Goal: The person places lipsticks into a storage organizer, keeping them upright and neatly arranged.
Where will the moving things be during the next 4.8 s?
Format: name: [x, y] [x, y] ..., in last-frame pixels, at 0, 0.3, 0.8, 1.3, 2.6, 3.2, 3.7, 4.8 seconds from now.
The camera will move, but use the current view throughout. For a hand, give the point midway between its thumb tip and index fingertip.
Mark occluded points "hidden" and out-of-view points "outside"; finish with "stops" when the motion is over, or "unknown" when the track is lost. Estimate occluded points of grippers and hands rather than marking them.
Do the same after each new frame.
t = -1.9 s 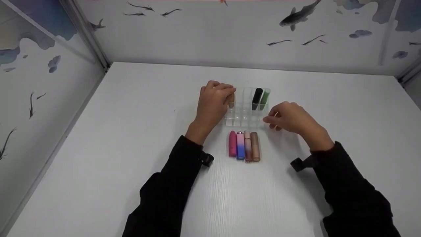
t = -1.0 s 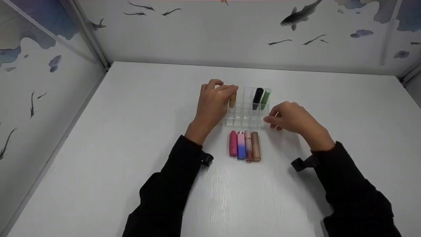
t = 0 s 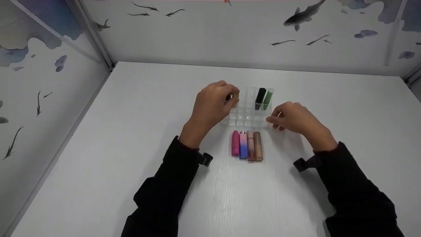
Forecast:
left hand: [239, 97] [235, 105] [227, 111] [225, 113] [225, 110] [225, 110] stops
right hand: [272, 124] [272, 124] [272, 124] [272, 124] [268, 119] [261, 137] [260, 140] [263, 143]

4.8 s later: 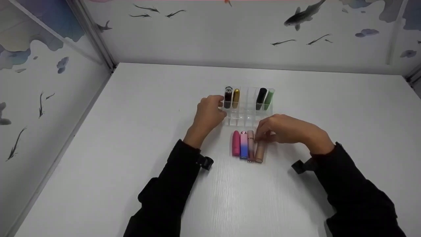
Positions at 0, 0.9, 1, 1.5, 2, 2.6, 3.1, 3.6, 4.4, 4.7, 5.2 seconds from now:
tan-brown lipstick tube: [261, 148] [263, 150] [263, 150] [262, 149] [259, 141] [252, 118] [253, 113] [254, 103] [253, 103] stops
left hand: [227, 107] [227, 107] [227, 107] [226, 107] [226, 107] [227, 106] [226, 106] [240, 97] [243, 105] stops
right hand: [264, 143] [267, 145] [267, 145] [267, 143] [264, 135] [261, 121] [262, 116] [264, 108] [263, 107] [264, 106] [265, 105]

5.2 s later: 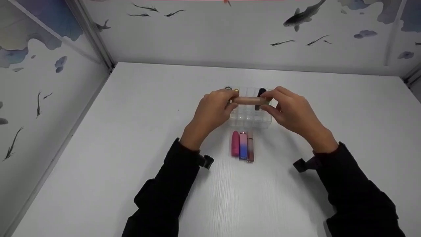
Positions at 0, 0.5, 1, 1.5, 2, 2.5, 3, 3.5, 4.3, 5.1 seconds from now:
tan-brown lipstick tube: [251, 101] [250, 101] [250, 99] [250, 100] [250, 103] [250, 104] [251, 106] [251, 108] [254, 110] [254, 112]
left hand: [241, 103] [241, 106] [243, 107] [240, 108] [244, 114] [244, 115] [247, 119] [249, 125] [254, 130] [253, 132]
right hand: [265, 105] [265, 104] [266, 100] [265, 101] [264, 102] [262, 102] [262, 102] [259, 99] stops

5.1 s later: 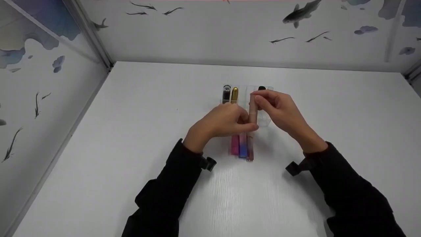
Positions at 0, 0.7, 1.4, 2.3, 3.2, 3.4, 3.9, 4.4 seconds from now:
tan-brown lipstick tube: [253, 110] [251, 112] [251, 110] [251, 108] [255, 86] [255, 87] [254, 88] [252, 92]
left hand: [253, 131] [250, 132] [234, 113] [227, 116] stops
right hand: [256, 98] [253, 100] [255, 98] [256, 99] [261, 79] [261, 81] [259, 82] [257, 86]

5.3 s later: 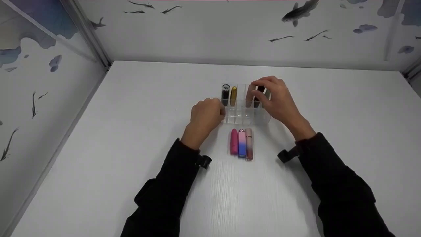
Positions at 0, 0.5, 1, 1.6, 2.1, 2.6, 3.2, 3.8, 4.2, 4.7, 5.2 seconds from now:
left hand: [227, 116] [226, 116] [227, 116] [226, 116] [226, 116] [226, 116] [226, 117] [230, 115] [236, 126] [235, 135] [236, 135]
right hand: [255, 90] [258, 89] [272, 87] [274, 99] [270, 112] [270, 120] stops

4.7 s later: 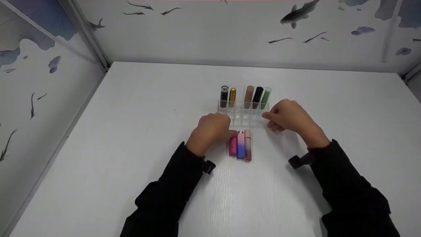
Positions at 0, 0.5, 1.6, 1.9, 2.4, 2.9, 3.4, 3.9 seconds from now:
hot pink lipstick: [233, 143] [233, 144] [223, 142] [225, 141] [234, 124] [242, 116] [247, 102] [248, 98]
left hand: [234, 136] [234, 136] [229, 133] [229, 133] [241, 121] [246, 110] [245, 98] [244, 95]
right hand: [268, 121] [268, 121] [268, 122] [268, 122] [269, 122] [269, 121] [264, 99] [253, 110]

